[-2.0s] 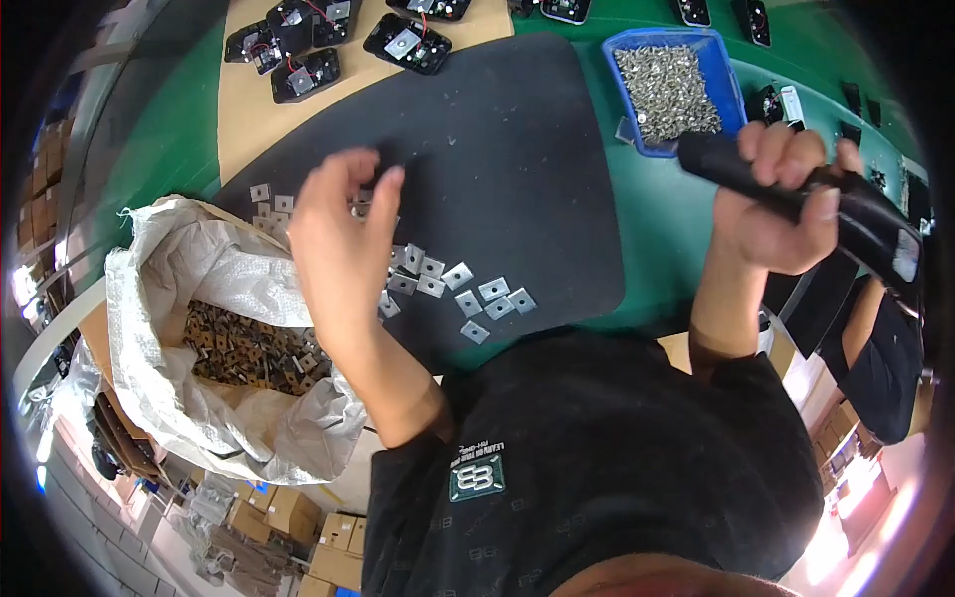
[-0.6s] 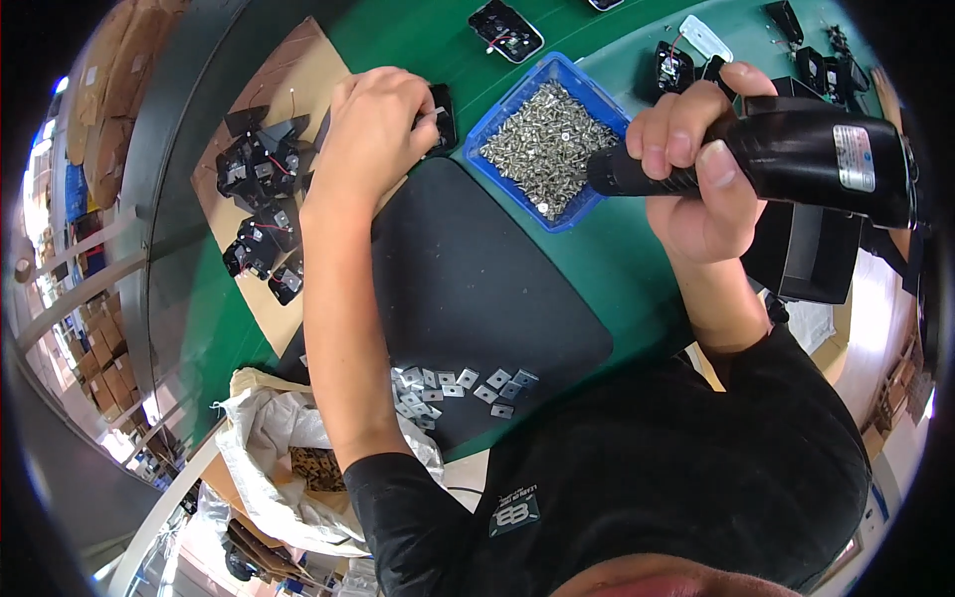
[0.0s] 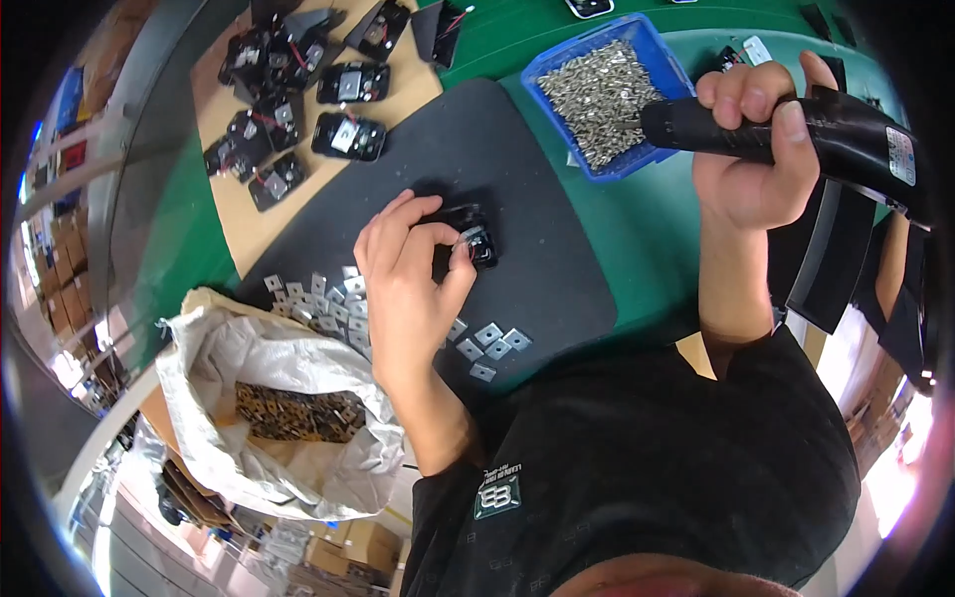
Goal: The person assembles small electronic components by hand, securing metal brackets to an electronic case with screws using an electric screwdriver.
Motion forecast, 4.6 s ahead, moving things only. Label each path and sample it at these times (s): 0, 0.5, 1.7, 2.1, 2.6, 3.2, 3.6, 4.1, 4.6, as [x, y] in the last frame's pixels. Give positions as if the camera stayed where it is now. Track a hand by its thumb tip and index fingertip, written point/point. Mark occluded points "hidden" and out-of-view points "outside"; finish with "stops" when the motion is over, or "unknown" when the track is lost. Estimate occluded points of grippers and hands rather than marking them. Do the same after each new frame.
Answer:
black electric screwdriver: [791, 137] [796, 155] [803, 155] [789, 186] [755, 263] [803, 287] [764, 307] [585, 317] [587, 273]
black electronic case: [466, 239] [475, 237] [507, 263] [501, 252] [501, 252] [501, 252] [500, 274] [515, 246] [520, 247]
square metal bracket: [470, 237] [449, 224] [507, 252] [502, 244] hidden hidden hidden [510, 234] [516, 235]
left hand: [452, 250]/[446, 238] [441, 242]/[432, 230] [504, 255]/[488, 228] [521, 241]/[493, 203] [561, 253]/[557, 237] [531, 276]/[518, 258] [542, 316]/[472, 239] [524, 276]/[481, 221] [529, 272]/[489, 217]
right hand: [800, 134]/[804, 53] [816, 148]/[825, 74] [822, 147]/[824, 72] [868, 218]/[862, 122] [863, 351]/[881, 214] [799, 348]/[797, 127] [763, 346]/[765, 130] [568, 347]/[558, 189] [561, 304]/[576, 142]

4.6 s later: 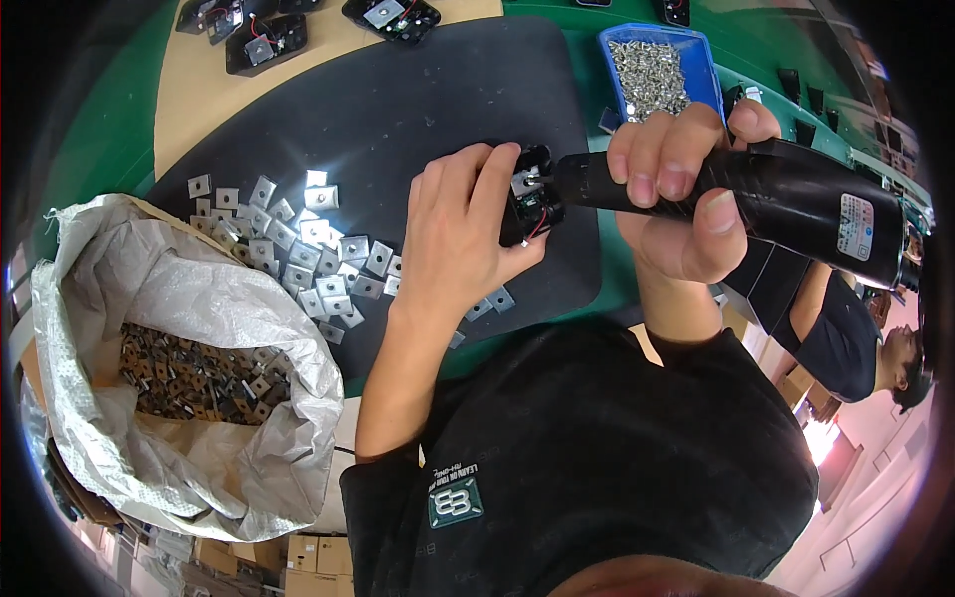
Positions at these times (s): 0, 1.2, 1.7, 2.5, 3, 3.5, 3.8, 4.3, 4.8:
black electric screwdriver: [739, 194] [788, 212] [811, 179] [820, 129] [840, 214] [842, 217] [843, 230] [823, 226] [818, 219]
black electronic case: [525, 196] [319, 13] outside stops
square metal bracket: [524, 182] [321, 5] outside stops
square metal bracket: hidden hidden [311, 201] [419, 93] outside outside outside outside outside
left hand: [527, 226]/[515, 150] [389, 2]/[262, 4] [349, 201]/[308, 170] [434, 93]/[412, 90] outside outside outside [464, 10]/outside outside
right hand: [715, 217]/[745, 94] [786, 213]/[805, 152] [820, 168]/[829, 121] [827, 91]/[831, 79] [839, 219]/[845, 167] [842, 232]/[844, 170] [843, 240]/[846, 176] [833, 240]/[843, 169] [823, 233]/[831, 164]

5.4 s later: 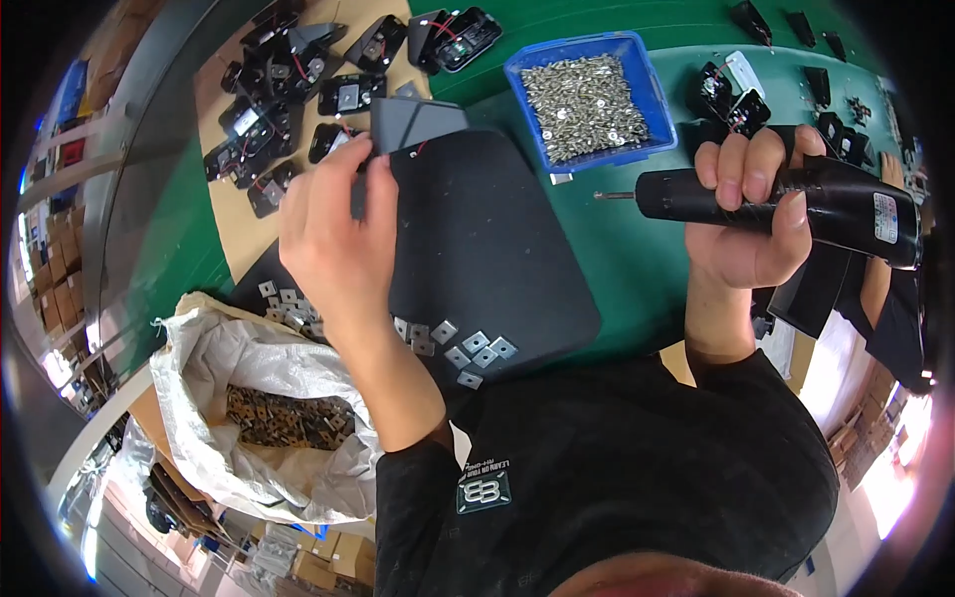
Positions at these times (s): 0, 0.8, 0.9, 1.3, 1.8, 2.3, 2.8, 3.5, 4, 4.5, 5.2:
black electric screwdriver: [779, 201] [767, 211] [763, 219] [750, 226] [740, 235] [743, 244] [735, 289] [686, 327] [641, 339] [662, 306] [596, 254]
black electronic case: [413, 124] [494, 235] [494, 235] [494, 235] [494, 235] [494, 235] [485, 231] [485, 231] [485, 231] [485, 231] [502, 232]
square metal bracket: [404, 94] [404, 94] [409, 90] [398, 99] [486, 241] [496, 228] [482, 224] [482, 224] [482, 224] [482, 224] [496, 224]
left hand: [365, 160]/[359, 142] [426, 126]/[418, 120] [408, 110]/[405, 96] [397, 103]/[388, 87] [481, 249]/[467, 239] [485, 228]/[468, 189] [555, 306]/[540, 279] [493, 313]/[533, 304] [487, 308]/[507, 285] [542, 329]/[491, 245] [524, 264]/[476, 197]
right hand: [801, 210]/[804, 116] [769, 231]/[769, 127] [757, 249]/[756, 146] [757, 281]/[749, 169] [759, 285]/[749, 175] [758, 298]/[750, 172] [795, 340]/[803, 200] [773, 431]/[807, 287] [715, 478]/[752, 349] [748, 431]/[807, 278] [594, 278]/[636, 152]

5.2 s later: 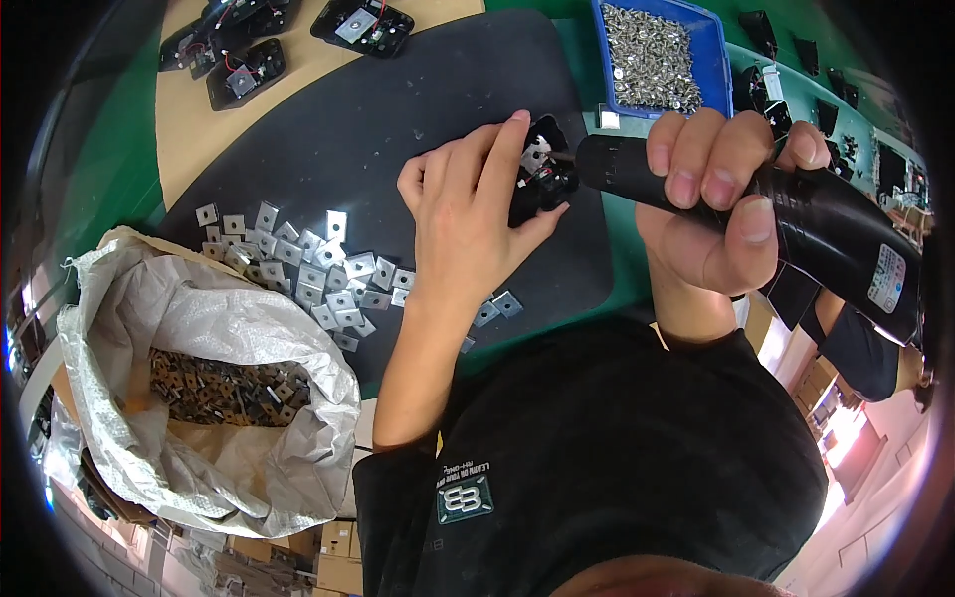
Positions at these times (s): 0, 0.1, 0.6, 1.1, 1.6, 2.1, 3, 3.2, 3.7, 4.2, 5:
black electric screwdriver: [754, 206] [751, 202] [734, 213] [797, 173] [777, 111] [813, 143] [862, 191] [865, 194] [860, 187] [853, 178] hidden
blue bin of screws: [660, 57] [660, 57] [660, 57] [660, 57] [653, 55] [684, 60] stops
black electronic case: [540, 167] [538, 167] [533, 168] [523, 169] [178, 74] [165, 100] stops
black electronic case: outside outside outside outside outside outside outside outside outside [489, 102] [449, 189]
square metal bracket: hidden hidden hidden hidden hidden hidden outside outside outside [474, 93] [433, 182]
left hand: [544, 210]/[521, 120] [544, 209]/[520, 118] [545, 210]/[527, 123] [535, 208]/[504, 117] [220, 47]/[150, 94] [344, 184]/[301, 176] outside outside outside [471, 108]/[466, 47] [434, 197]/[411, 197]
right hand: [754, 231]/[810, 130] [746, 218]/[804, 116] [684, 237]/[750, 167] [812, 189]/[843, 101] [724, 64]/[769, 15] [818, 136]/[837, 74] [867, 186]/[890, 146] [863, 185]/[884, 143] [848, 169]/[865, 125] [851, 168]/[869, 127] unknown

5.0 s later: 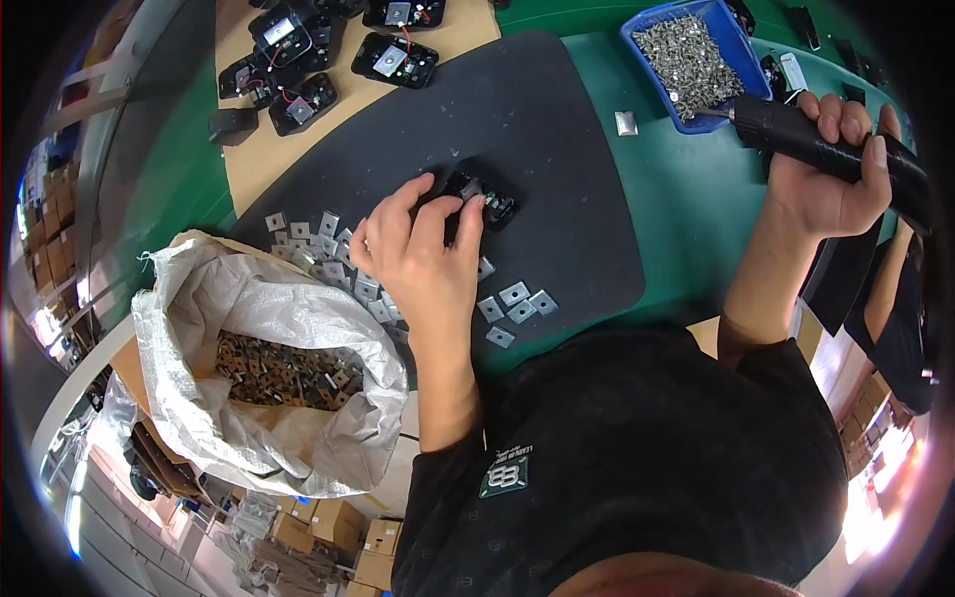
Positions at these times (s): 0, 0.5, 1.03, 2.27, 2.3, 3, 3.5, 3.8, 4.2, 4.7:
black electric screwdriver: hidden hidden hidden [788, 182] [780, 183] [731, 188] [714, 185] [692, 147] [627, 127] [577, 139]
square metal bracket: [472, 193] [475, 200] [475, 197] [473, 176] [473, 176] [473, 176] [473, 176] [473, 177] [485, 176] [486, 172]
left hand: [473, 206]/[452, 207] [465, 212]/[452, 208] [473, 207]/[457, 197] [488, 210]/[460, 179] [496, 223]/[465, 190] [558, 239]/[539, 225] [553, 236]/[517, 217] [502, 217]/[455, 148] [514, 214]/[469, 145] [513, 212]/[468, 143]

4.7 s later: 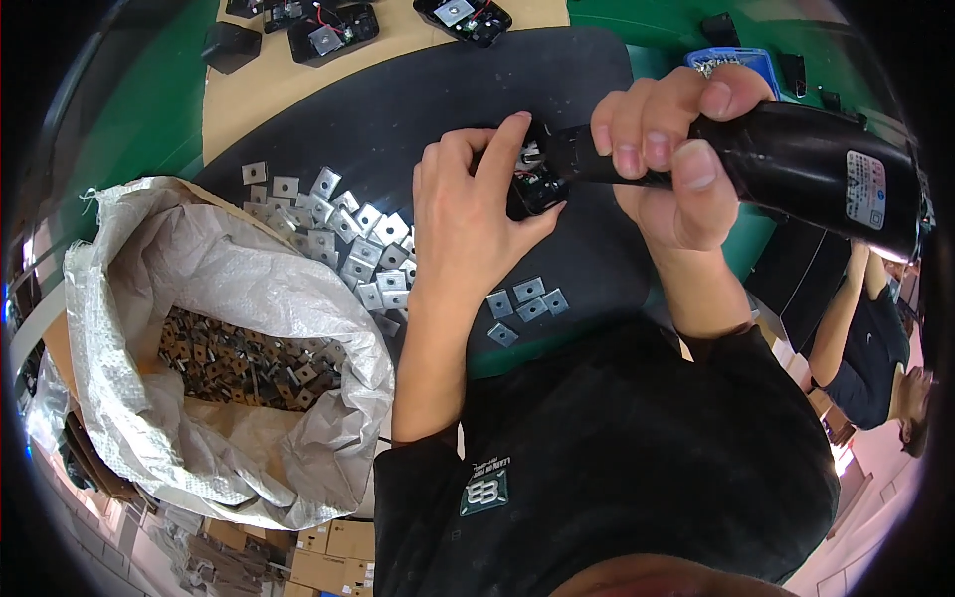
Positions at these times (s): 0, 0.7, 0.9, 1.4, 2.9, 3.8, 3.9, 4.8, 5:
black electric screwdriver: [739, 157] [836, 196] [833, 201] [833, 175] [860, 207] [846, 192] stops
black electronic case: [534, 173] [445, 81] [415, 21] outside stops
black electronic case: hidden outside outside outside outside [585, 141] [580, 171] stops
square metal bracket: [528, 155] [433, 70] [409, 15] outside stops
square metal bracket: hidden hidden hidden hidden [599, 9] [572, 120] [564, 153] [524, 152] [544, 169]
left hand: [541, 203]/[522, 120] [477, 107]/[400, 40] [456, 40]/outside [484, 72]/[441, 18] [592, 4]/outside [565, 130]/[564, 110] [561, 163]/[554, 141] [520, 159]/[518, 145] [537, 177]/[538, 160]
right hand: [699, 174]/[717, 86] [861, 214]/[877, 144] [848, 204]/[862, 154] [833, 155]/[847, 127] [863, 197]/[876, 160] [859, 184]/[867, 154] [858, 185]/[866, 153] [854, 185]/[860, 154] [856, 188]/[860, 158]

